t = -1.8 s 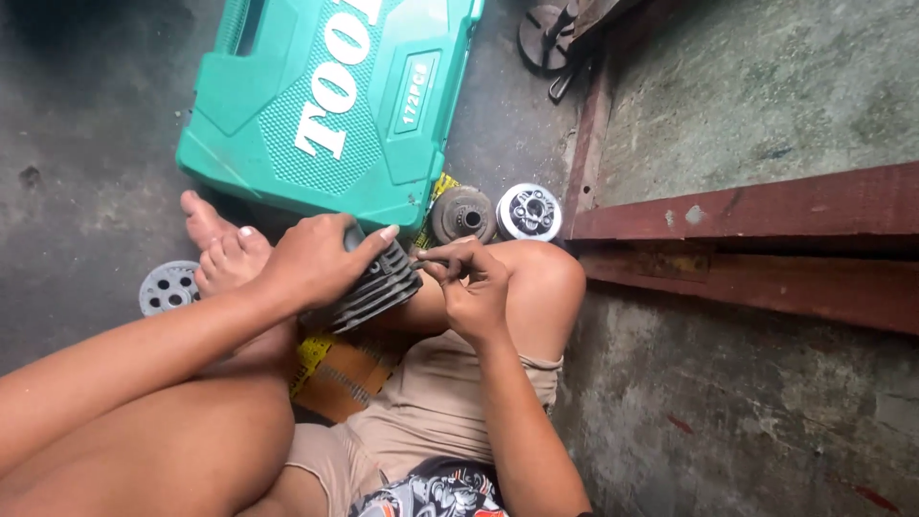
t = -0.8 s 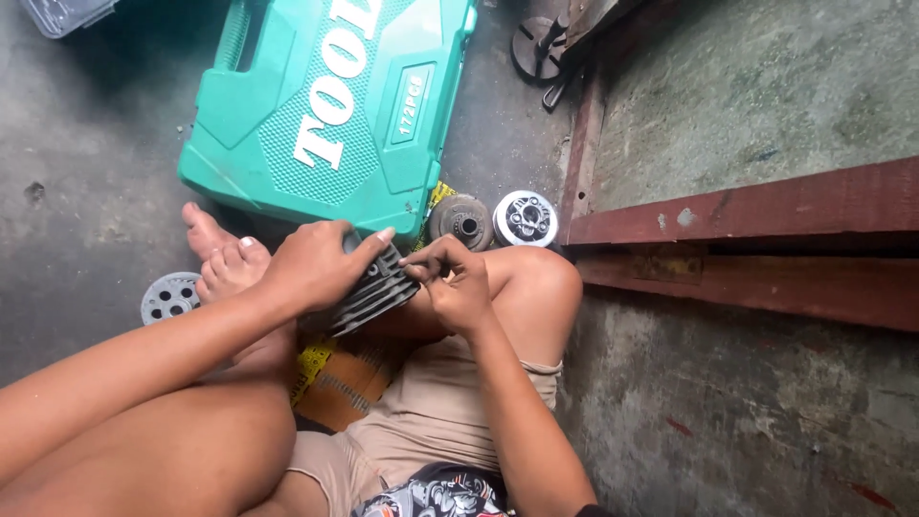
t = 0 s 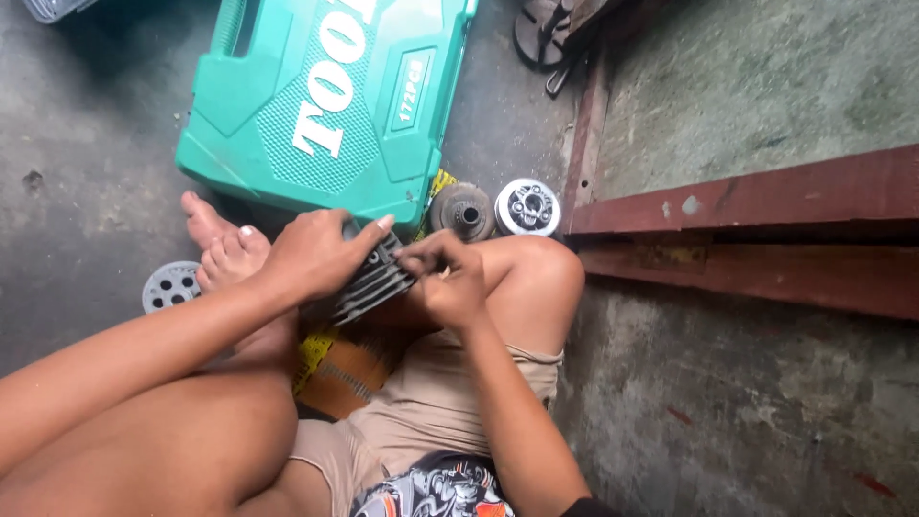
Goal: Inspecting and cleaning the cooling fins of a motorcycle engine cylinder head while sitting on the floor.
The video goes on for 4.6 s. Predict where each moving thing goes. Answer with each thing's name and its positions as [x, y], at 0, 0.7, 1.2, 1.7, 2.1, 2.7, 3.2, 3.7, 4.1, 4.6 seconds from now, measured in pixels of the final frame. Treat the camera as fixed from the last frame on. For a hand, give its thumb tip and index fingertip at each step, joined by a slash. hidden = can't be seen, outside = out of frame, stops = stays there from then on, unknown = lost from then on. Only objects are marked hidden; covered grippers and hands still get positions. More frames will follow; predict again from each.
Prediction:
right hand: [400, 260]/[426, 278] [408, 255]/[431, 271] [396, 262]/[421, 276] [406, 257]/[428, 271] [384, 273]/[417, 294] [420, 272]/[445, 277] [428, 276]/[452, 280] [402, 278]/[429, 285] [401, 275]/[430, 288] [404, 265]/[431, 276]

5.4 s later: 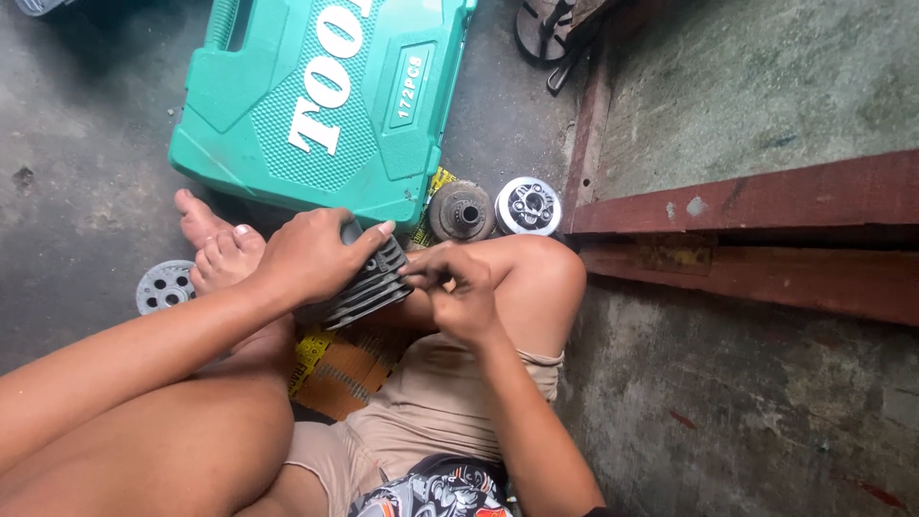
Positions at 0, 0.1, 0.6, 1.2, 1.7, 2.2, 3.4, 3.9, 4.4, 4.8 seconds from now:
right hand: [400, 274]/[425, 291] [397, 278]/[418, 293] [408, 266]/[430, 281] [398, 275]/[415, 291] [407, 265]/[426, 279] [397, 271]/[422, 288] [393, 269]/[421, 290] [407, 263]/[435, 281] [399, 270]/[425, 288] [384, 274]/[408, 299]

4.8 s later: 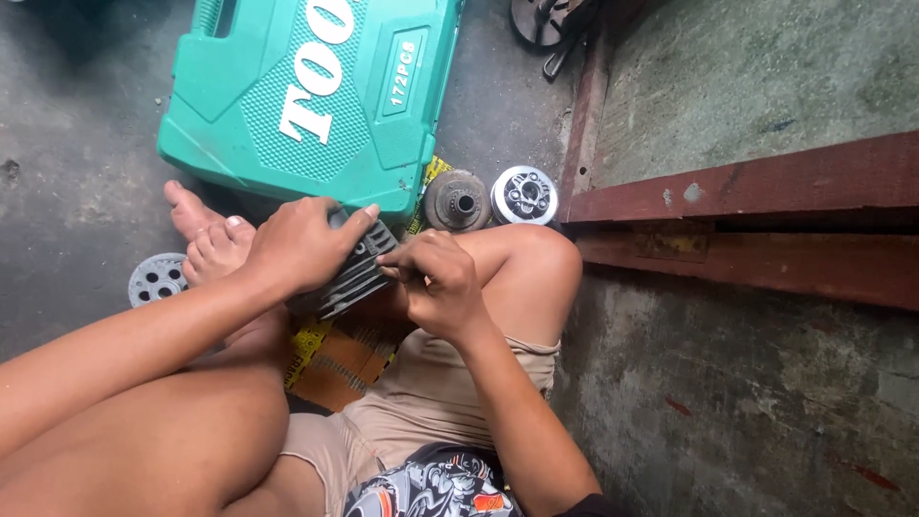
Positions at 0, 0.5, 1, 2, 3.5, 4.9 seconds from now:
small dark piece of sandpaper: [395, 266] [415, 260] [415, 256] [415, 262] [424, 283] [428, 263]
left hand: [370, 213]/[334, 223] [369, 219]/[337, 223] [371, 219]/[336, 225] [371, 219]/[339, 227] [379, 232]/[345, 234] [361, 200]/[342, 234]
right hand: [376, 260]/[401, 285] [398, 257]/[424, 274] [399, 257]/[427, 272] [407, 265]/[429, 275] [415, 281]/[432, 293] [424, 265]/[439, 273]

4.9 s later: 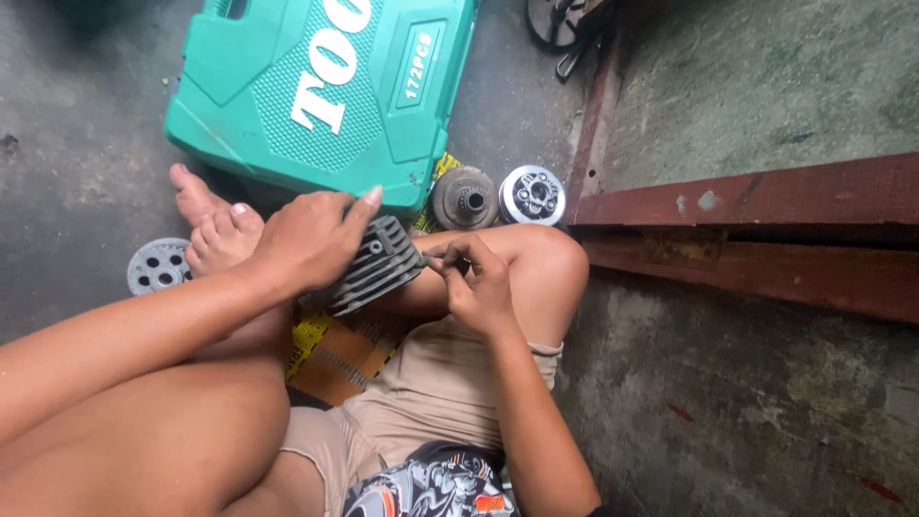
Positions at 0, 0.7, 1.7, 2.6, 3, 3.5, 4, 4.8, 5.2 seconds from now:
gray finned engine cylinder: [368, 263] [365, 263] [361, 282] [366, 282] [366, 278] [369, 280] [355, 270] [344, 273] [340, 276]
small dark piece of sandpaper: [435, 260] [405, 332] hidden hidden hidden hidden hidden hidden hidden
left hand: [372, 194]/[349, 227] [376, 210]/[344, 218] [381, 258]/[351, 233] [376, 254]/[351, 241] [378, 248]/[354, 238] [379, 252]/[354, 231] [321, 344]/[323, 217] [286, 305]/[331, 230] [281, 306]/[326, 229]
right hand: [431, 261]/[446, 270] [419, 269]/[391, 276] [445, 272]/[372, 320] [369, 320]/[401, 278] [372, 309]/[396, 281] [407, 324]/[413, 221] [401, 302]/[391, 225] [360, 315]/[385, 249] [359, 324]/[389, 253]

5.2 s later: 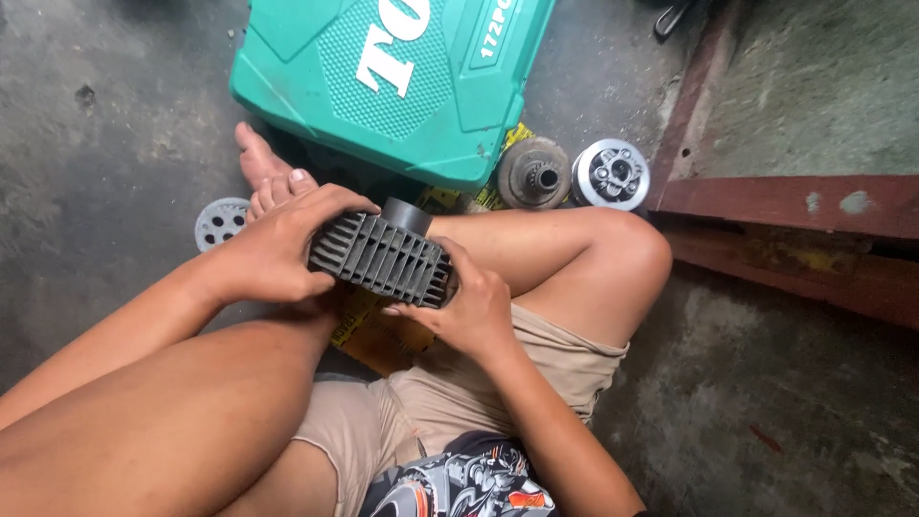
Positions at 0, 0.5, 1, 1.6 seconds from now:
small dark piece of sandpaper: hidden [482, 259] [470, 236] [471, 243]
left hand: [320, 282]/[370, 204] [326, 270]/[364, 187] [333, 270]/[368, 188] [356, 224]/[366, 201]
right hand: [398, 307]/[434, 233] [479, 245]/[471, 217] [469, 228]/[468, 222] [458, 246]/[463, 235]

